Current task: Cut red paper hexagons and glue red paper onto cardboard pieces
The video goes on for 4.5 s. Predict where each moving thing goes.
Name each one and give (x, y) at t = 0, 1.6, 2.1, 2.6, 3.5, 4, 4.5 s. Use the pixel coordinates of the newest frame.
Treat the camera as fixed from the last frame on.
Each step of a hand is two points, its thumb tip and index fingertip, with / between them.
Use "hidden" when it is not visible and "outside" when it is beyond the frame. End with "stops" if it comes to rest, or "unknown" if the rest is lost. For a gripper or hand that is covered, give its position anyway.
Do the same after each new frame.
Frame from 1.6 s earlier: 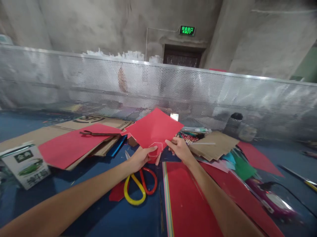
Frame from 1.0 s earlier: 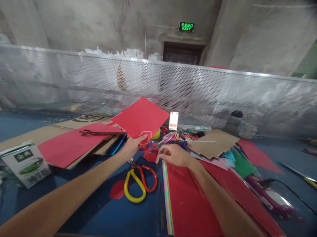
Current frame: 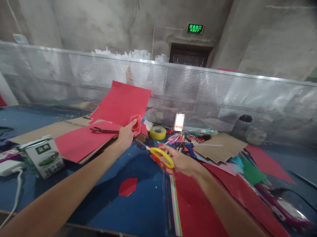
large red paper sheet: (124, 107) hidden (137, 114) stops
yellow and red handled scissors: (158, 154) (172, 152) stops
small red hexagon piece: (135, 122) hidden (150, 133) stops
right hand: (158, 159)/(157, 152) (162, 151)/(159, 149) (163, 147)/(160, 149) (172, 152)/(171, 150) (164, 149)/(161, 147) (164, 149)/(160, 147) (162, 146)/(162, 150)

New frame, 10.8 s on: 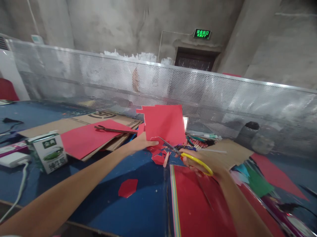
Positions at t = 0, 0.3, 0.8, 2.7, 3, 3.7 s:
large red paper sheet: (164, 123) (164, 123) (164, 123) (172, 130) (173, 128) (174, 128)
small red hexagon piece: (156, 143) (156, 143) (156, 143) (153, 137) stops
left hand: (160, 143)/(160, 135) (160, 143)/(161, 134) (160, 143)/(158, 139) (158, 135)/(156, 131) stops

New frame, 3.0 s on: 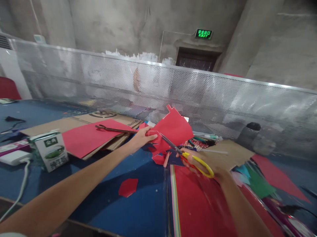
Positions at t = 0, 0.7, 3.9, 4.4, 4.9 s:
large red paper sheet: (173, 128) (175, 128) (173, 133) (172, 137) (171, 141)
left hand: (158, 135)/(157, 131) (160, 136)/(157, 132) (161, 138)/(157, 132) (161, 143)/(159, 135) (156, 139)/(152, 139)

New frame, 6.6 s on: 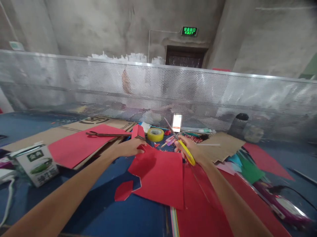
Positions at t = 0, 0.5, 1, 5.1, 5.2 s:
yellow and red handled scissors: (182, 145) (179, 148) (172, 148) (174, 153) (174, 152)
small red hexagon piece: (142, 149) (149, 146) (157, 148) (148, 136) (149, 137)
left hand: (143, 152)/(145, 150) (151, 147)/(153, 144) unknown
right hand: (173, 142)/(174, 142) (172, 145)/(172, 145) (161, 153)/(166, 144) (165, 149)/(164, 152) unknown

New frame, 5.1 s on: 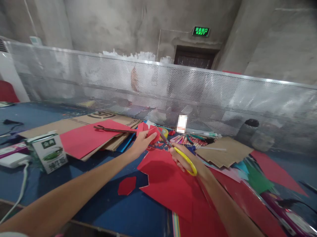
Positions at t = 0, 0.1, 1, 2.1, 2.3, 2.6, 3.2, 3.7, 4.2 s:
small red hexagon piece: (154, 134) (154, 135) (161, 150) (152, 131) stops
left hand: (158, 133)/(158, 139) (159, 134)/(158, 139) (168, 150)/(166, 154) (155, 130)/(156, 133) stops

